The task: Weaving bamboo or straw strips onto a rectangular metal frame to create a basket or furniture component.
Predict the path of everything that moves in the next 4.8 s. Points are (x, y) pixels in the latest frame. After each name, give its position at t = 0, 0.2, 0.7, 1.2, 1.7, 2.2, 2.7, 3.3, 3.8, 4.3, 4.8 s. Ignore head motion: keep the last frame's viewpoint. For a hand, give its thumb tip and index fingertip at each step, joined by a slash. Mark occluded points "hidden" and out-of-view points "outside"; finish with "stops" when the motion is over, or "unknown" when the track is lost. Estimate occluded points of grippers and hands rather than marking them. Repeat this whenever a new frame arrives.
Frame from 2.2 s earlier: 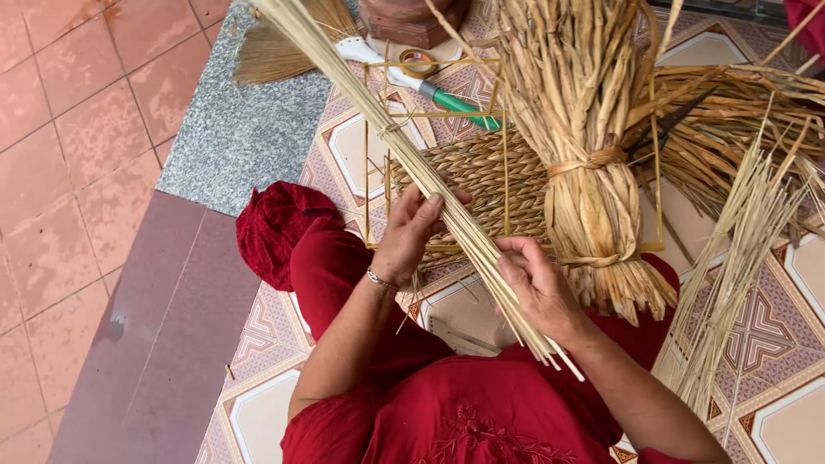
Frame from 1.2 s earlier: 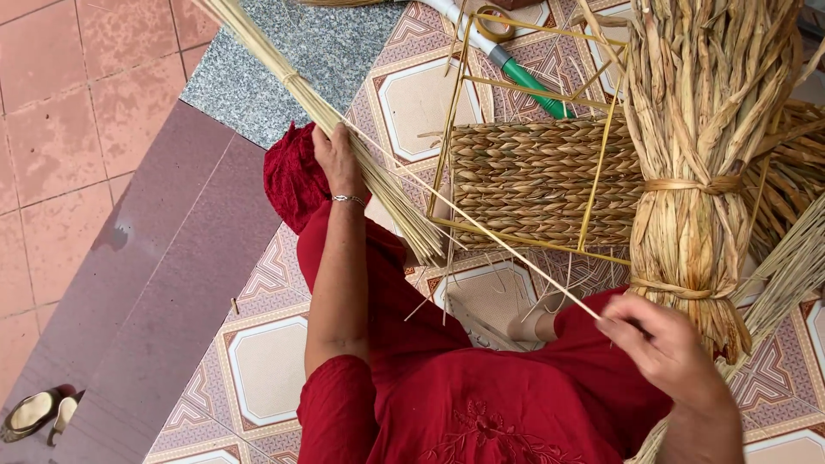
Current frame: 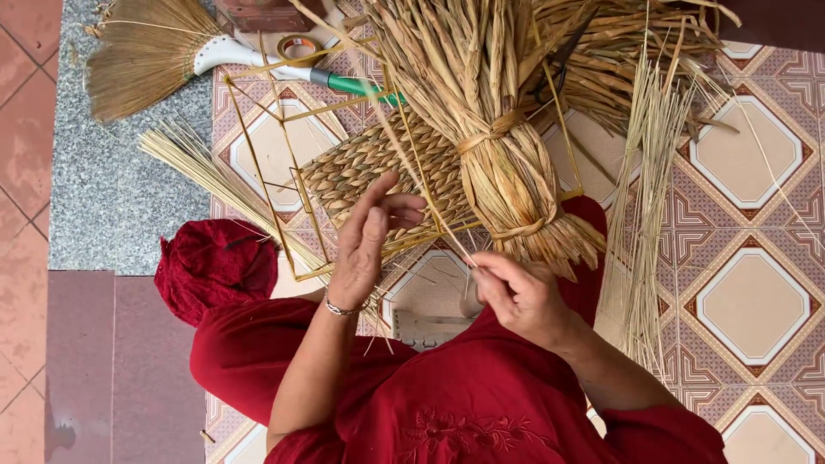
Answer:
single thin bamboo stick: (393, 135) (314, 147) (374, 149) (408, 133) (455, 113) (416, 107) (398, 110) (425, 129) hidden hidden hidden
thick tied bundle of dried straw stalks: (483, 119) (483, 119) (486, 116) (566, 111) (556, 118) (519, 138) (540, 141) (516, 121) (432, 144) (440, 157) (436, 158)
flat dried straw strip: (490, 131) (490, 131) (492, 128) (566, 108) (557, 127) (520, 158) (540, 155) (516, 128) (443, 173) (438, 190) (466, 179)
left hand: (373, 207)/(393, 179) (382, 187)/(402, 188) (392, 160)/(403, 156) (447, 151)/(454, 148) (489, 129)/(492, 134) (482, 141)/(464, 140) (450, 129)/(447, 145) (469, 164)/(465, 152) (455, 196)/(438, 164) (448, 205)/(441, 181) (440, 207)/(438, 178)
right hand: (482, 274)/(472, 263) (483, 275)/(483, 251) (506, 190)/(549, 123) (619, 163)/(599, 152) (616, 165)/(530, 166) (559, 204)/(559, 127) (576, 190)/(554, 148) (542, 170)/(534, 113) (467, 225)/(501, 153) (456, 181)/(472, 162) (484, 183)/(483, 178)

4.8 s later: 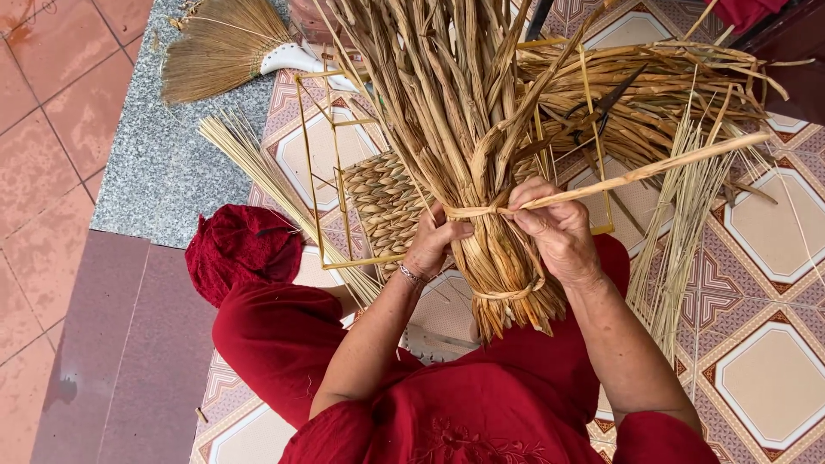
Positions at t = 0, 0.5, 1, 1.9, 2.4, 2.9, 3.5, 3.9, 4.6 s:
single thin bamboo stick: hidden hidden hidden hidden hidden hidden (341, 165) (285, 153) (231, 156)
thick tied bundle of dried straw stalks: (472, 183) (464, 185) (470, 189) (481, 183) (487, 185) (487, 180) (488, 185) (488, 181) (578, 167)
flat dried straw strip: (503, 209) (497, 195) (505, 195) (493, 199) (501, 201) (494, 202) (393, 170) (354, 165) (298, 157)
left hand: (467, 230)/(468, 201) (452, 231)/(466, 219) (447, 237)/(451, 220) (469, 233)/(474, 217) (477, 229)/(474, 215) (485, 208)/(475, 194) (406, 199)/(403, 202) (375, 188)/(374, 194) (305, 161)/(308, 164)
right hand: (517, 214)/(517, 210) (523, 190)/(525, 164) (520, 178)/(520, 172) (502, 165)/(506, 162) (513, 204)/(516, 192) (504, 202)/(511, 201) (585, 200)/(570, 195) (527, 272)/(581, 218) (616, 268)/(629, 209)

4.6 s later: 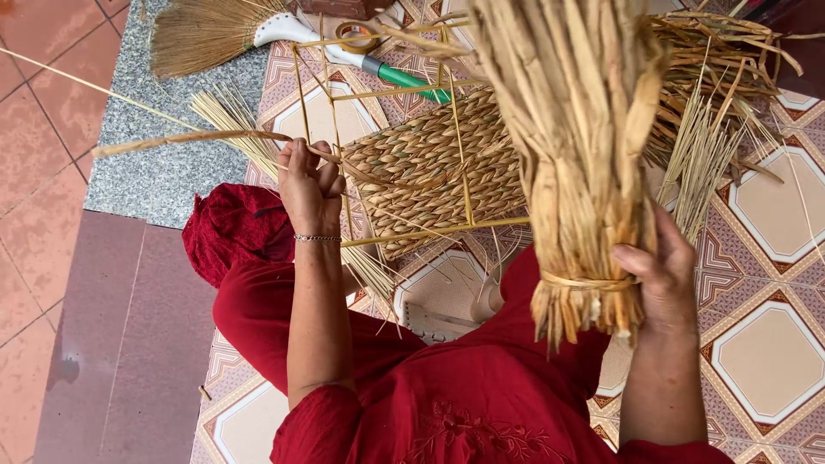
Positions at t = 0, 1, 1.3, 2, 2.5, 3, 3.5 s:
single thin bamboo stick: (219, 138) (246, 137) (210, 181) (362, 143) (380, 140) (314, 145) (337, 142)
thick tied bundle of dried straw stalks: (583, 148) (699, 166) stops
flat dried straw strip: (290, 139) (356, 170) (378, 190) (440, 151) (449, 149) (440, 182) (458, 206)
left hand: (298, 143)/(301, 146) (352, 169)/(348, 172) (306, 185)/(299, 181) (439, 184)/(440, 168) (453, 211)/(448, 209) (418, 184)/(417, 170) (420, 193)/(417, 182)
right hand: (619, 252)/(633, 191) (481, 177)/(461, 181) (490, 157)/(490, 153) (458, 208)/(456, 197) (466, 184)/(467, 174) (453, 210)/(458, 194) (476, 166)/(465, 163)

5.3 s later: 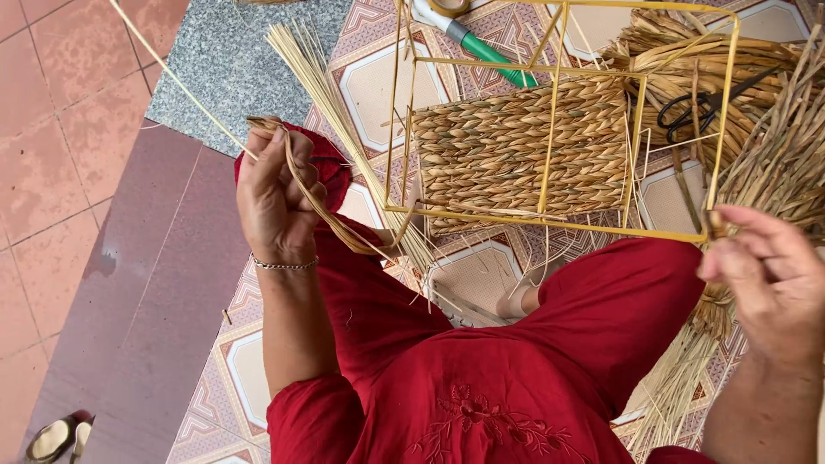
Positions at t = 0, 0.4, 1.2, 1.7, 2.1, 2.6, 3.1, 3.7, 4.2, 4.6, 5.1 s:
single thin bamboo stick: (226, 131) (235, 222) (292, 187) (294, 198) (330, 187) (343, 190) (330, 190) (338, 185) (394, 127) (536, 132) (378, 131)
flat dried straw strip: (329, 219) (352, 304) (411, 278) (523, 277) (505, 258) (460, 250) (448, 258) (399, 269) (457, 133) (478, 157) (455, 183)
narrow dried straw strip: (715, 226) (582, 265) stops
left hand: (275, 130)/(275, 133) (314, 229)/(314, 214) (316, 197)/(348, 191) (317, 192)/(328, 186) (371, 204)/(377, 197) (374, 206)/(387, 199) (380, 206)/(384, 203) (391, 220)/(388, 211) (400, 220)/(398, 208) (402, 227)/(401, 215) (402, 223)/(406, 211)
right hand: (727, 244)/(730, 224) (453, 279)/(441, 263) (468, 272)/(461, 271) (513, 254)/(501, 264) (504, 241)/(489, 245) (475, 260)/(462, 264) (474, 275)/(464, 270) (410, 316)/(409, 309) (507, 56)/(484, 59) (462, 218)/(459, 224) (413, 258)/(418, 244)

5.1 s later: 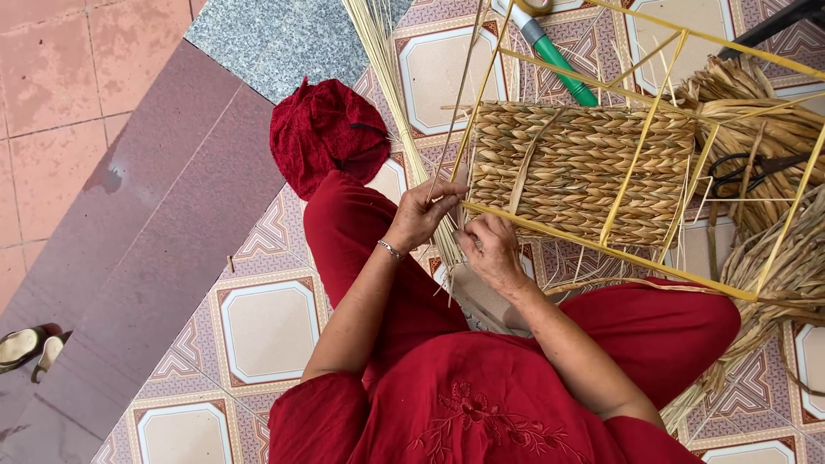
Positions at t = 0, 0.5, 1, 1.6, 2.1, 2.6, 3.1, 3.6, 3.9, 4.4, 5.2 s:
single thin bamboo stick: (458, 103) (467, 101) (556, 118) (264, 89) (487, 97) (486, 99) (477, 102) (486, 103) (490, 96) (481, 99) (460, 99)
flat dried straw strip: (522, 174) (584, 175) (581, 125) (537, 201) (473, 251) (578, 201) (573, 128) (471, 217) (530, 167) (469, 221) (471, 239)
left hand: (457, 202)/(464, 191) (463, 205)/(466, 182) (466, 202)/(466, 195) (334, 144)/(351, 135) (477, 166)/(477, 156) (474, 194)/(468, 187) (474, 200)/(477, 191) (473, 198)/(481, 192) (468, 199)/(476, 188) (466, 196)/(480, 178) (475, 199)/(482, 183)
right hand: (457, 240)/(465, 227) (651, 113)/(608, 109) (469, 242)/(477, 209) (469, 241)/(470, 237) (475, 277)/(482, 274) (617, 130)/(581, 133) (603, 139)/(582, 149) (466, 228)/(463, 220) (468, 221)/(467, 215) (467, 230)/(475, 223) (475, 244)/(467, 259)

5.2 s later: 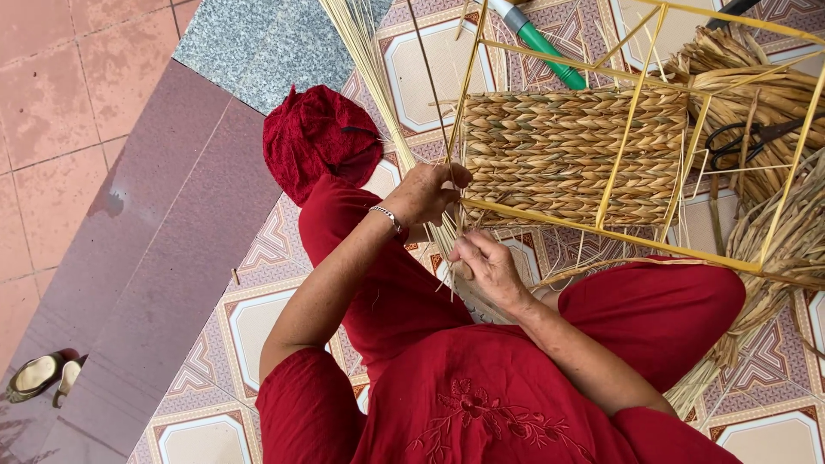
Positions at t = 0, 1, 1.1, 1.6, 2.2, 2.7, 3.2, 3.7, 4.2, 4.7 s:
single thin bamboo stick: (436, 101) (513, 102) (491, 102) (469, 103) (472, 107) (479, 104) (466, 101) (517, 107) (457, 112) (457, 112)
flat dried straw strip: (460, 238) (522, 173) (520, 173) (507, 190) (558, 119) (485, 162) (555, 211) (499, 164) (482, 221) (482, 220)
left hand: (461, 198)/(467, 181) (462, 209)/(466, 201) (462, 210)/(467, 203) (453, 206)/(468, 187) (466, 212)/(474, 196) (465, 217)/(472, 206) (468, 212)/(473, 190) (468, 214)/(475, 206) (415, 184)/(414, 174) (419, 209)/(417, 201)
right hand: (464, 243)/(459, 259) (548, 177)/(516, 203) (488, 224)/(487, 216) (453, 233)/(453, 232) (591, 79)/(548, 86) (468, 238)/(475, 213) (571, 145)/(540, 157) (513, 203)/(506, 219) (482, 236)/(477, 229) (482, 231)/(477, 224)

